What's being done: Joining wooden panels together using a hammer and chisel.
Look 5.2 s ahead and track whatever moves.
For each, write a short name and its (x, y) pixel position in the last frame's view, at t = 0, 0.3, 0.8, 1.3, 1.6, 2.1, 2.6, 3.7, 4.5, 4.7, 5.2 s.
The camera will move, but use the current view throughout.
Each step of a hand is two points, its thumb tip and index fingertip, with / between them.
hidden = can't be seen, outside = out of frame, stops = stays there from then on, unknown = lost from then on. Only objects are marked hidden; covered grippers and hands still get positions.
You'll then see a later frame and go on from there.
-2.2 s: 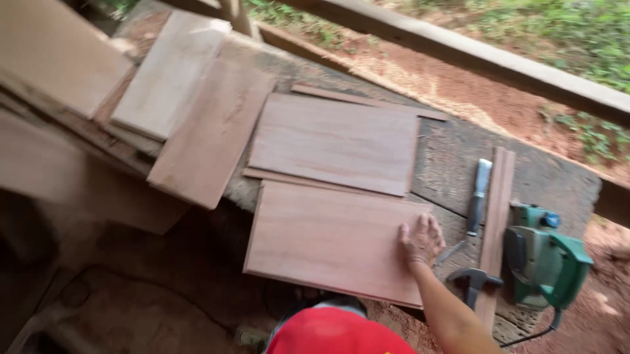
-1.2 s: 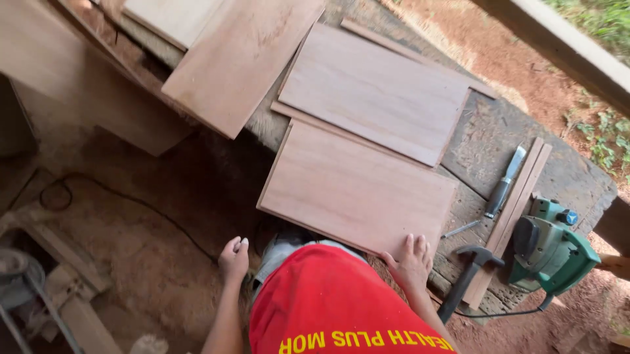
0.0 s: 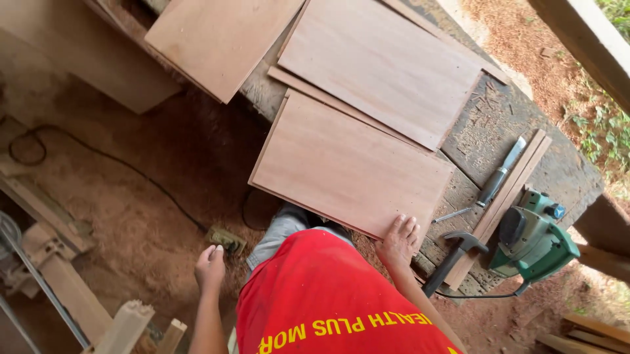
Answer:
pinkish grooved wooden panel: (352, 169) (352, 169) (357, 175) (365, 180) (365, 170) stops
pale pink grooved wooden panel: (382, 67) (382, 67) (382, 67) (382, 67) (406, 61) (404, 63) (406, 63) (393, 65) (400, 67) (412, 61) (403, 56)
thin wooden strip: (349, 110) (349, 110) (349, 110) (349, 110) (349, 110) (349, 110) (349, 110) (352, 166) (480, 220) (511, 236) (514, 204)
left hand: (219, 245)/(214, 244) (235, 217)/(229, 215) (256, 176)/(251, 169) (300, 86)/(301, 69) (309, 82)/(312, 60) (312, 68)/(306, 59) (312, 55)/(300, 64) (299, 54)/(294, 64) (305, 55)/(294, 68) (309, 64)/(298, 61) (354, 114)/(350, 81)
right hand: (378, 241)/(405, 215) (381, 244)/(409, 218) (383, 246)/(409, 222) (369, 240)/(402, 231) (329, 239)/(363, 246) (331, 233)/(361, 238) (363, 177)/(362, 176) (352, 167)/(351, 167) (459, 222)/(469, 224) (491, 236)/(507, 239) (492, 111)/(505, 104)

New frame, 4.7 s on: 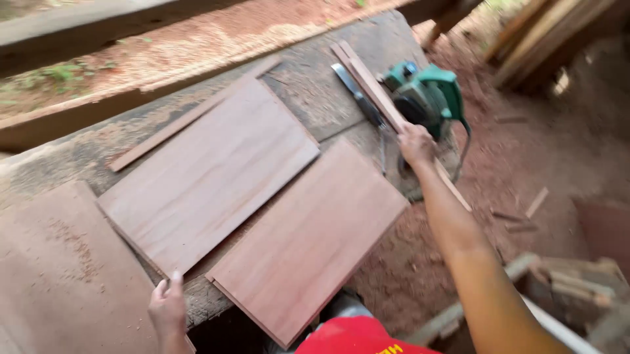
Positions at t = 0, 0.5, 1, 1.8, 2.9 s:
pinkish grooved wooden panel: (308, 241) (308, 241) (308, 241) (289, 232) (324, 233)
pale pink grooved wooden panel: (210, 177) (188, 175) (185, 165) (173, 167) (213, 179)
thin wooden strip: (406, 128) (388, 123) stops
thin wooden strip: (195, 113) (195, 113) (198, 80) (378, 102) (378, 102)
left hand: (177, 273)/(168, 280) (244, 230)/(207, 227) (245, 233)/(210, 228) (224, 222)/(190, 220) (153, 195)/(105, 193)
right hand: (399, 138)/(405, 126) (282, 98)/(278, 84) (293, 80)/(293, 80) (373, 200)/(399, 198) (344, 291)/(343, 290)

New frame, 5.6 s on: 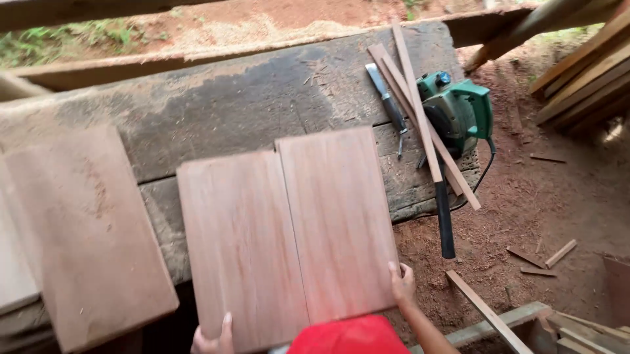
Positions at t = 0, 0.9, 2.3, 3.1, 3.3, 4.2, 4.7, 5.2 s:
pinkish grooved wooden panel: (337, 224) (326, 157) (326, 173) (331, 183) (333, 183) (330, 183) (332, 174) (335, 170)
pale pink grooved wooden panel: (243, 251) (236, 202) (227, 210) (234, 214) (234, 212) (229, 211) (228, 204) (234, 200)
left hand: (232, 311)/(203, 319) (306, 292)/(289, 255) (311, 283)/(304, 245) (309, 275)/(304, 240) (308, 273)/(304, 240) (309, 270)/(305, 240) (312, 269)/(308, 243) (304, 256)/(299, 227)
right hand: (390, 263)/(401, 263) (383, 224)/(390, 225) (348, 250)/(333, 250) (319, 256)/(313, 260) (319, 258)/(313, 259) (319, 255)/(313, 259) (319, 261)/(314, 265) (321, 274)/(323, 280)

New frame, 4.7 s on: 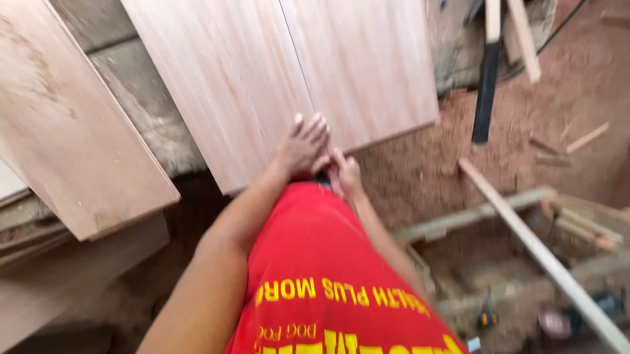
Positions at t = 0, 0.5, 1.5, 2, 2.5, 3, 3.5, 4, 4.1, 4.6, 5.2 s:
pinkish grooved wooden panel: (362, 44) (358, 31) (344, 22) (340, 27) (369, 87) (346, 27) (357, 48) (350, 45) (348, 52) (362, 43) (362, 43)
pale pink grooved wooden panel: (228, 79) (233, 71) (199, 23) (202, 41) (241, 108) (210, 68) (221, 72) (216, 69) (213, 75) (224, 65) (233, 87)
brownish grooved wooden panel: (69, 123) (69, 123) (69, 123) (69, 123) (69, 123) (69, 123) (69, 123) (69, 123) (69, 123) (69, 123) (85, 117)
left hand: (328, 162)/(326, 133) (321, 147)/(316, 113) (205, 54)/(158, 69) (203, 55)/(167, 67) (221, 104)/(179, 99) (219, 184)/(216, 183) (222, 179)/(208, 194) (234, 193)/(211, 198) (237, 194)/(214, 199) (243, 193)/(228, 197) (79, 227)/(88, 230)
right hand: (336, 154)/(330, 157) (337, 168)/(338, 174) (378, 45)/(424, 25) (373, 43)/(421, 23) (379, 64)/(433, 57) (413, 142)/(400, 155) (372, 165)/(347, 158) (363, 178)/(348, 163) (366, 173)/(356, 163) (370, 166)/(353, 158) (252, 193)/(257, 185)

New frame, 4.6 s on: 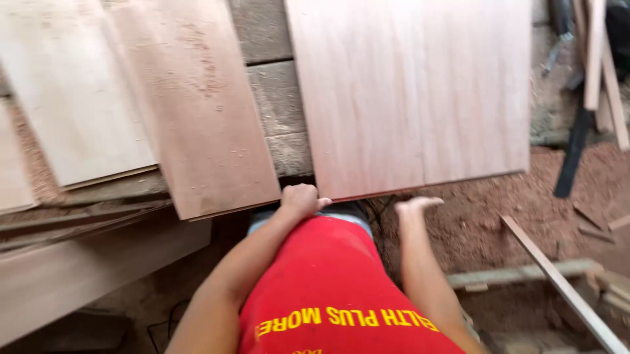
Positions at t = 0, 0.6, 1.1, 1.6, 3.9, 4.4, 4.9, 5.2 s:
pale pink grooved wooden panel: (359, 87) (375, 108) stops
brownish grooved wooden panel: (195, 103) (204, 104) (188, 100) (179, 123) (224, 114) (218, 104) (259, 104) (261, 108)
thin wooden strip: (596, 34) (596, 34) (596, 34) (596, 34) (593, 34) (400, 101) (346, 163) (340, 146)
left hand: (332, 200)/(313, 201) (176, 198)/(176, 203) (140, 204)/(135, 186) (239, 233)/(238, 211) (279, 214)/(265, 209) (227, 191)/(200, 180) (224, 152)/(192, 138) (230, 156)/(207, 145)
right hand: (447, 203)/(425, 192) (346, 203)/(347, 197) (321, 199)/(324, 190) (295, 166)/(285, 156) (583, 132)/(596, 124) (417, 214)/(418, 202) (344, 251)/(356, 232) (334, 246)/(344, 228)

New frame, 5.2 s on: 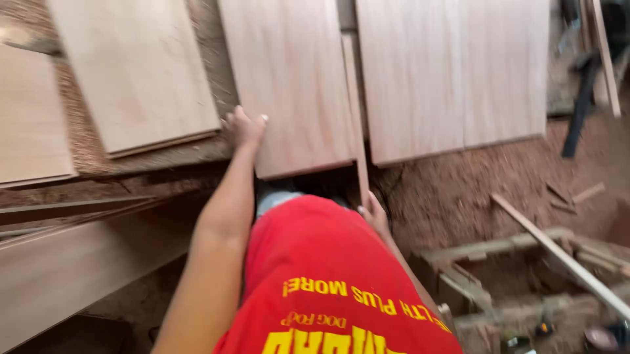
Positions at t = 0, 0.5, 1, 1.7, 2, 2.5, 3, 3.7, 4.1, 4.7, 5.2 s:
brownish grooved wooden panel: (292, 79) (279, 72) (277, 67) (278, 71) (267, 76) (270, 68) (265, 74) (267, 54) (255, 57) (246, 62) (252, 63)
thin wooden strip: (356, 120) (372, 127) (368, 116) (343, 128) (336, 114) (324, 84) (325, 64) (326, 52) (334, 43) (331, 54) (336, 52)
left hand: (267, 121)/(244, 112) (266, 125)/(233, 110) (262, 127)/(231, 111) (354, 99)/(321, 63) (338, 98)/(316, 65) (334, 101)/(314, 67) (328, 102)/(311, 70) (328, 93)/(313, 60) (327, 98)/(309, 68) (323, 92)/(307, 60) (328, 96)/(310, 68)
right hand: (360, 209)/(368, 192) (354, 208)/(362, 189) (346, 194)/(354, 175) (376, 237)/(357, 226) (373, 212)/(353, 205) (346, 192)/(335, 185) (351, 167)/(339, 157) (343, 172)/(332, 158) (347, 193)/(340, 187) (341, 156)/(318, 149) (324, 169)/(314, 167)

